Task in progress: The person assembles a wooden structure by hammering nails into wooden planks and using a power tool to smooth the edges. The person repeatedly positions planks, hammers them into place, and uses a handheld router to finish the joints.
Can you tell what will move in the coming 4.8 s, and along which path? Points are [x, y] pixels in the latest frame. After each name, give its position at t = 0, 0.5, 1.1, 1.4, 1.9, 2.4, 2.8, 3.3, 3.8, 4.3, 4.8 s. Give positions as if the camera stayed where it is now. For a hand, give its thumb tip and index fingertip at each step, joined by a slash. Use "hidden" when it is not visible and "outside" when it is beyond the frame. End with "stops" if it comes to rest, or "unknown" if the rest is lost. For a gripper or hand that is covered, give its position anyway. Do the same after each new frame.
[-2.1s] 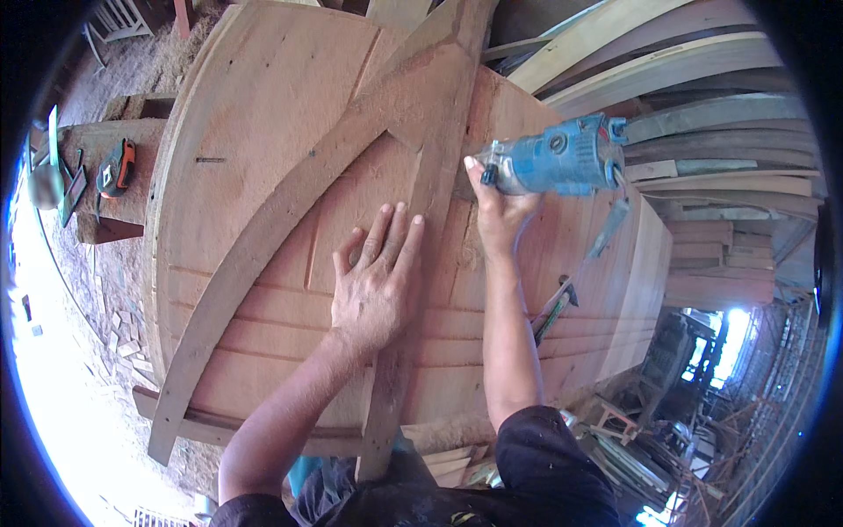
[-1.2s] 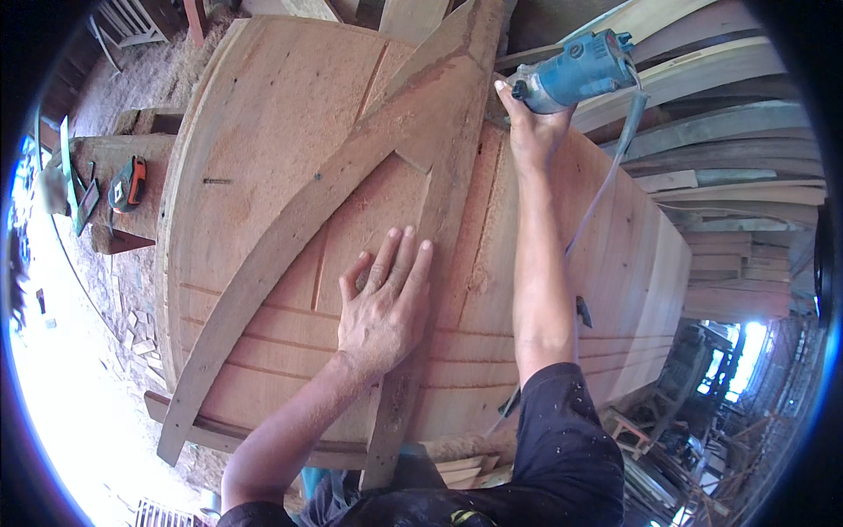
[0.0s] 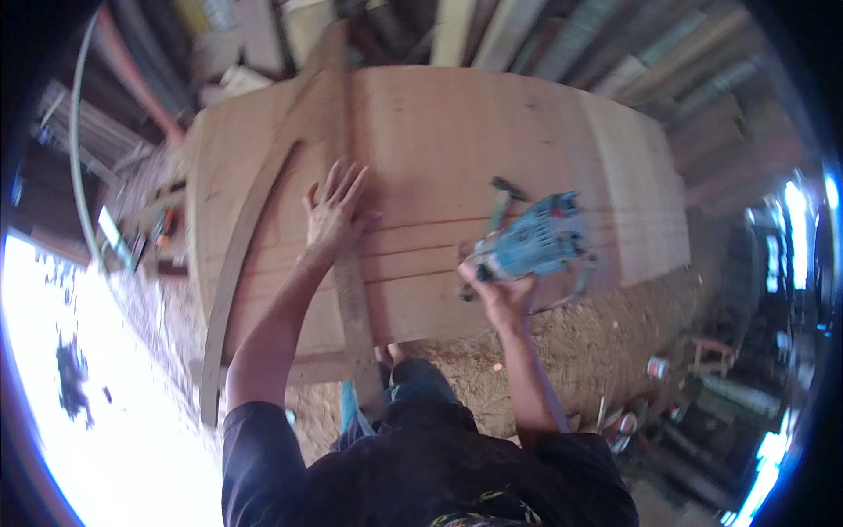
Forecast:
blue handheld router: [529, 244] [530, 317] [578, 328] [592, 280] [632, 228] [617, 220] [631, 217] stops
triangular wooden template frame: [329, 165] [352, 198] [352, 198] [352, 198] [352, 198] [352, 198] [352, 224] [335, 215] [322, 177] [322, 182] [338, 207]
left hand: [373, 207]/[363, 171] [533, 275]/[549, 243] [596, 299]/[607, 287] [605, 252]/[611, 225] [325, 359]/[301, 343] [324, 394]/[304, 362] [329, 376]/[317, 329] [340, 371]/[321, 322] [337, 378]/[321, 350] [350, 376]/[326, 348] [353, 344]/[335, 307]
right hand: [461, 270]/[485, 244] [475, 345]/[513, 308] [510, 343]/[548, 300] [546, 311]/[568, 276] [606, 222]/[601, 220] [602, 207]/[588, 209] [617, 209]/[639, 202] [448, 219]/[443, 216] [353, 133]/[353, 140] [359, 117]/[358, 126] [388, 317]/[383, 326]

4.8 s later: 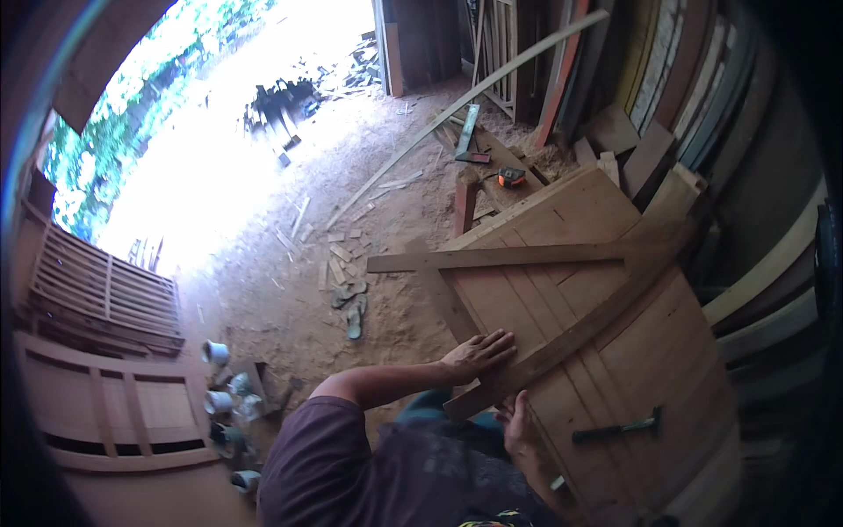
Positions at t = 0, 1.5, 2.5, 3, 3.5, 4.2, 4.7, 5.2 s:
triangular wooden template frame: [599, 316] [581, 279] [672, 475] [619, 453] [603, 411] [625, 398] [628, 388] [594, 400]
green-handled hammer: [622, 428] [622, 428] [630, 432] [628, 434] [662, 375] [671, 308] [668, 310] [615, 333]
left hand: [486, 373]/[514, 348] [522, 321]/[542, 278] [373, 365]/[408, 340] [323, 323]/[367, 329] [331, 326]/[361, 337] [316, 331]/[342, 343] [319, 332]/[349, 332] [342, 331]/[365, 337]
right hand: [520, 392]/[505, 392] [609, 445]/[622, 460] [612, 428]/[610, 427] [616, 431]/[619, 427] [644, 385]/[665, 372] [648, 325]/[668, 305] [650, 324]/[667, 305] [605, 359]/[618, 334]

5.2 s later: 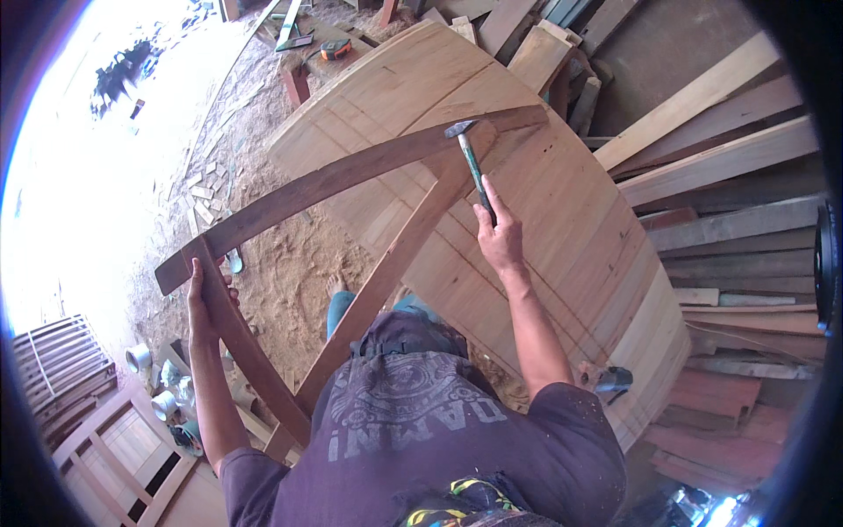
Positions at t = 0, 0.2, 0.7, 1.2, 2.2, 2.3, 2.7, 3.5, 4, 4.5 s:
triangular wooden template frame: [419, 227] [418, 228] [422, 225] [403, 262] [375, 295] [373, 296] [376, 291] [358, 319] [351, 332] [352, 331]
green-handled hammer: [473, 167] [469, 161] [479, 162] [466, 184] [383, 225] [380, 227] [372, 224] [316, 248] [281, 282] [268, 281]
left hand: [193, 260]/[221, 258] [195, 259]/[224, 258] [201, 259]/[229, 260] [199, 299]/[228, 299] [218, 343]/[239, 354] [215, 344]/[236, 356] [222, 343]/[243, 353] [217, 337]/[239, 350] stops
right hand: [478, 205]/[486, 175] [474, 198]/[480, 167] [476, 196]/[489, 169] [438, 204]/[452, 206] [392, 257]/[396, 232] [396, 259]/[390, 228] [394, 253]/[375, 226] [342, 273]/[316, 249] [316, 292]/[288, 282] [305, 291]/[274, 283]

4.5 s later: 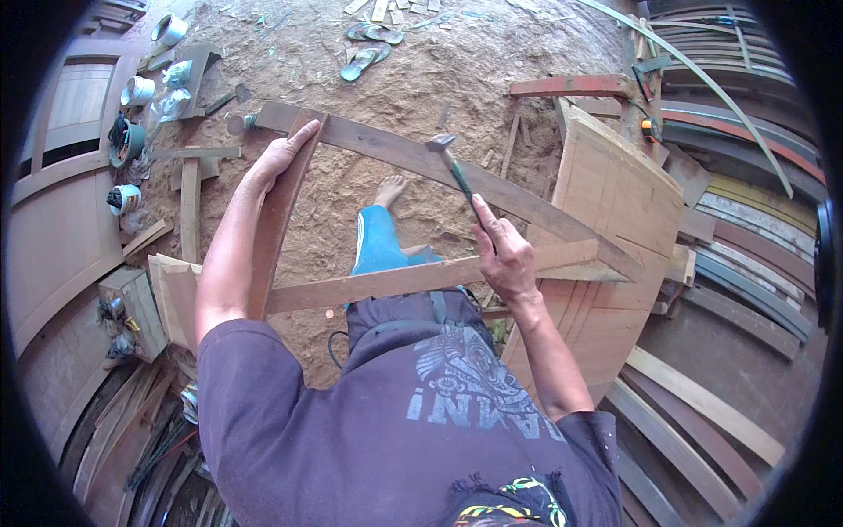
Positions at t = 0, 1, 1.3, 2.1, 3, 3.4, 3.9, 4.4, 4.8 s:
triangular wooden template frame: [435, 275] [433, 282] [461, 251] [625, 323] [528, 379] [538, 325] [556, 305] stops
green-handled hammer: [460, 179] [397, 148] [542, 217] [512, 405] [439, 419] [429, 401] [460, 356] [468, 356] [472, 354]
left hand: [318, 124]/[311, 153] [330, 123]/[322, 146] [294, 70]/[308, 88] [510, 286]/[572, 246] [433, 348]/[467, 348] [473, 237]/[472, 204] [549, 204]/[558, 177] [564, 219]/[582, 207] [563, 210]/[582, 197]
right hand: [478, 231]/[476, 197] [422, 200]/[422, 161] [519, 250]/[525, 255] [492, 385]/[482, 384] [407, 409]/[421, 403] [407, 381]/[414, 388] [455, 330]/[450, 334] [468, 330]/[462, 333] [471, 330]/[466, 337]

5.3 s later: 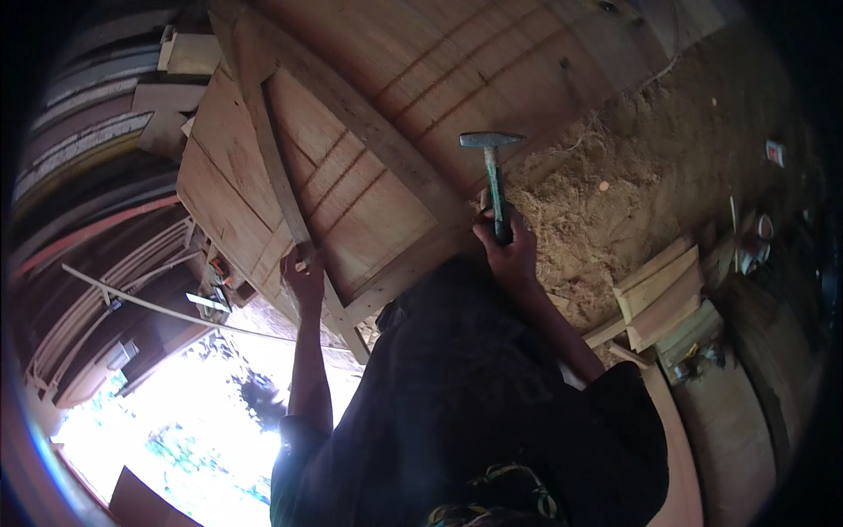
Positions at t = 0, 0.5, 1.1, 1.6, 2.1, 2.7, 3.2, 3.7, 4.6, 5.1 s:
triangular wooden template frame: [362, 132] [356, 117] [345, 99] [342, 105] [320, 93] [326, 87] [335, 83] [341, 81] [347, 78] [353, 81]
green-handled hammer: [495, 182] [492, 179] [418, 225] [450, 198] [462, 175] [468, 179] [372, 118] [248, 113] [237, 113] [307, 25]
left hand: [321, 252]/[298, 247] [322, 243]/[299, 238] [319, 238]/[297, 236] [324, 241]/[302, 237] [289, 128]/[261, 130] [289, 126]/[264, 125] [291, 122]/[263, 122] [290, 128]/[273, 122] [290, 126]/[277, 119] [297, 113]/[269, 113]
right hand: [476, 229]/[488, 217] [482, 223]/[501, 206] [456, 265]/[443, 234] [461, 236]/[474, 218] [460, 214]/[479, 196] [466, 220]/[484, 201] [388, 163]/[394, 135] [264, 137]/[258, 114] [250, 133]/[245, 103] [340, 50]/[324, 21]

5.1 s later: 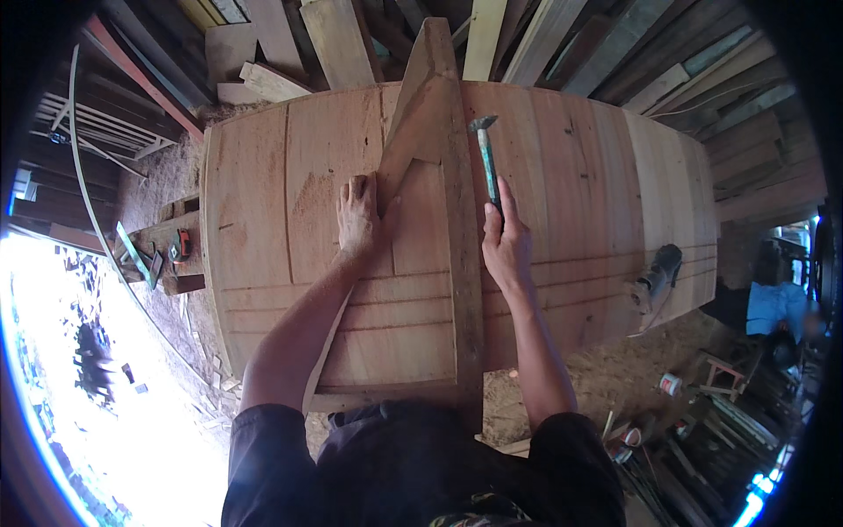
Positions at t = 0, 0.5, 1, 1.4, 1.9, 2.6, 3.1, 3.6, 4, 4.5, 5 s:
triangular wooden template frame: [458, 224] [460, 221] [461, 226] [461, 255] [449, 279] [421, 270] [446, 270] [464, 278] [466, 265] stops
green-handled hammer: [489, 163] [483, 137] [474, 159] [493, 208] [520, 387] [476, 387] [489, 376] [496, 365] [495, 363] [494, 301] [482, 294]
left hand: [395, 201]/[372, 173] [398, 201]/[375, 173] [399, 200]/[376, 171] [399, 188]/[377, 164] [375, 191]/[349, 150] [381, 386]/[392, 340] [391, 378]/[404, 342] [401, 376]/[423, 349] [401, 371]/[424, 345] [397, 373]/[423, 346] [405, 374]/[422, 347]
right hand: [488, 208]/[500, 176] [485, 191]/[495, 155] [483, 203]/[489, 169] [494, 249]/[506, 226] [494, 403]/[492, 411] [471, 416]/[471, 413] [487, 411]/[496, 393] [489, 403]/[499, 388] [486, 396]/[495, 384] [481, 342]/[495, 327] [481, 333]/[492, 326]

